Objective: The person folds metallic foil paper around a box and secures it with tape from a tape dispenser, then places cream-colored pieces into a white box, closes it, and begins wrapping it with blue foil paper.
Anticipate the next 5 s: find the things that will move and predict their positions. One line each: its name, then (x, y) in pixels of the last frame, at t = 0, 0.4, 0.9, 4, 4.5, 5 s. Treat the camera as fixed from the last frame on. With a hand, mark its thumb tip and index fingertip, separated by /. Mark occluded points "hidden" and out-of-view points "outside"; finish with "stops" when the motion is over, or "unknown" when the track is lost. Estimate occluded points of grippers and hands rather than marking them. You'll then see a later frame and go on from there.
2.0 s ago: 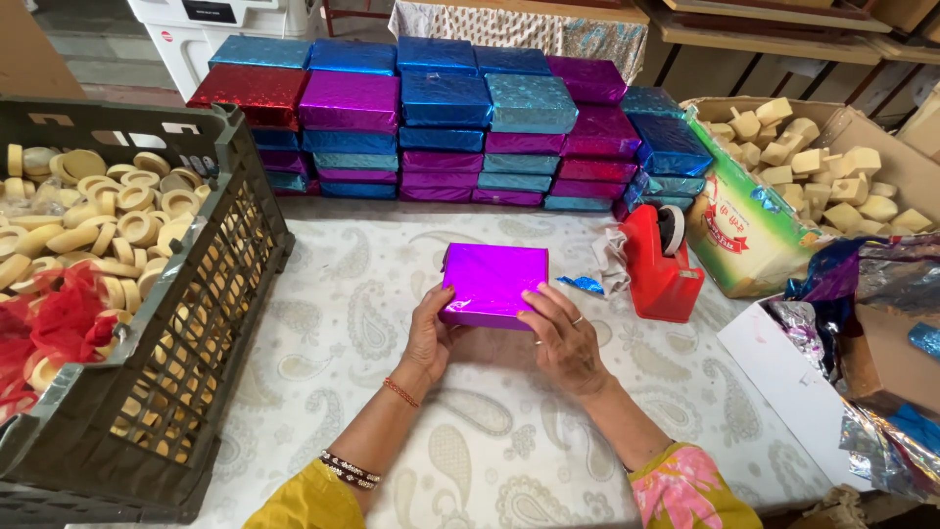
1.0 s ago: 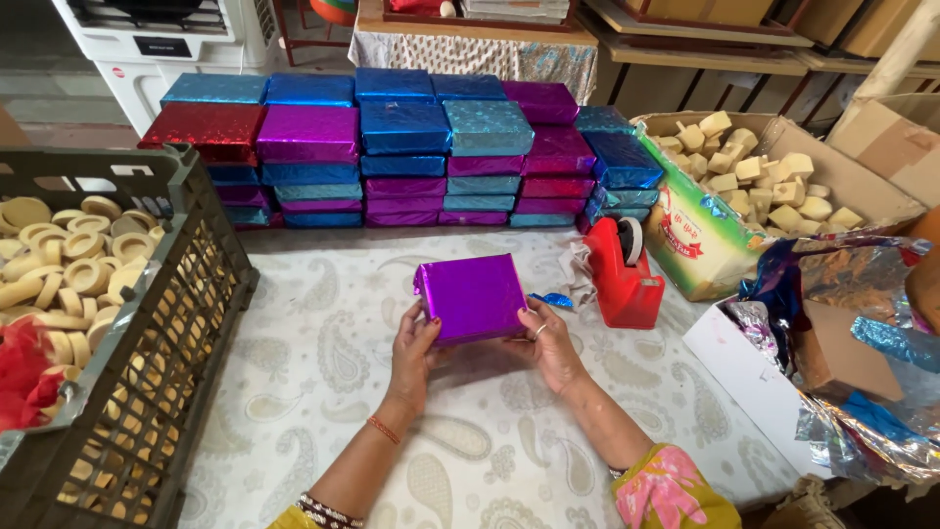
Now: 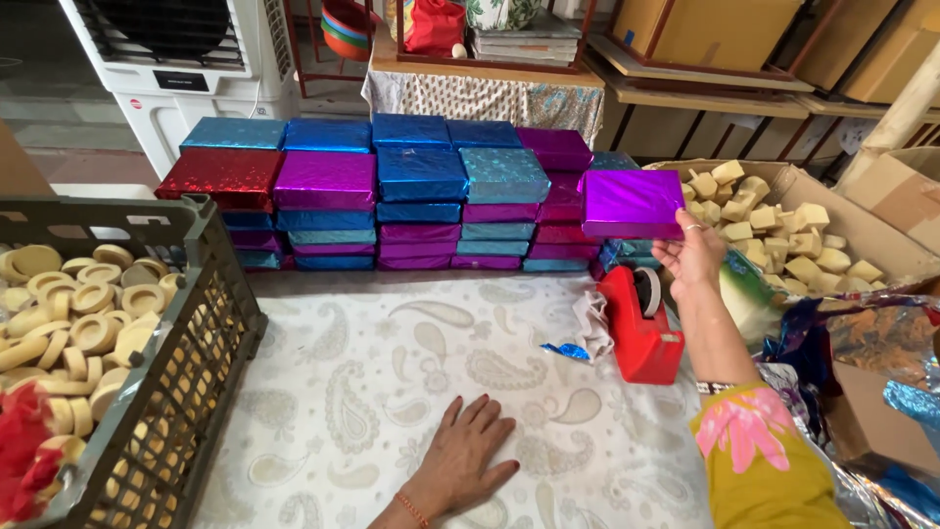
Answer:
purple foil-wrapped box: (633, 203) (598, 175) (574, 178) stops
left hand: (512, 466)/(508, 422) (513, 467)/(507, 420) (517, 463)/(505, 423) (661, 496)/(690, 459) (693, 499)/(707, 441) (607, 516)/(618, 468)
right hand: (681, 211)/(677, 216) (643, 174)/(639, 183) (612, 172)/(615, 178) (883, 466)/(886, 509) (935, 471)/outside (917, 461)/(912, 502)

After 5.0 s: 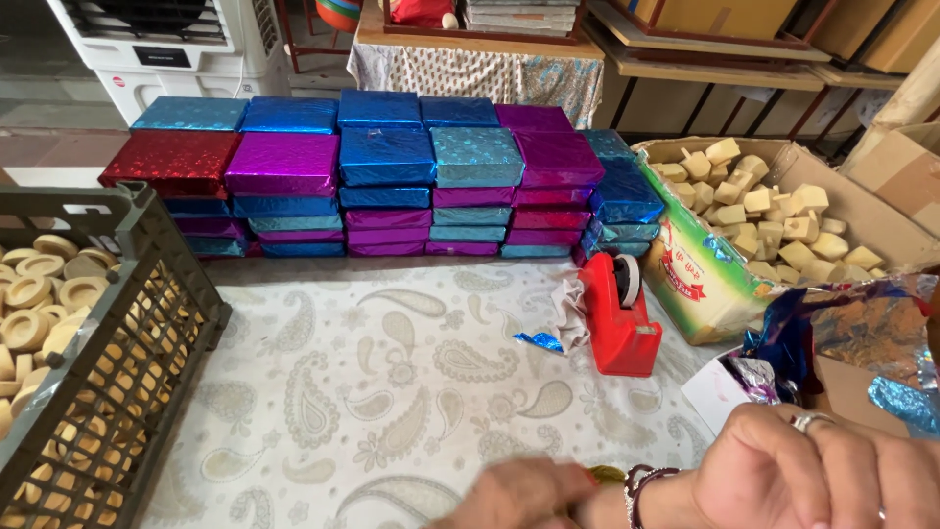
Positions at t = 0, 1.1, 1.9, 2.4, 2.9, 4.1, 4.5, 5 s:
cream printed cardboard box: hidden hidden hidden hidden hidden outside (678, 487) (605, 466)
left hand: outside/(579, 479) (513, 472)/(518, 434) (503, 466)/(512, 435) (502, 463)/(510, 431) (505, 466)/(512, 433) (502, 466)/(509, 435) (504, 466)/(512, 422) (507, 471)/(511, 417)

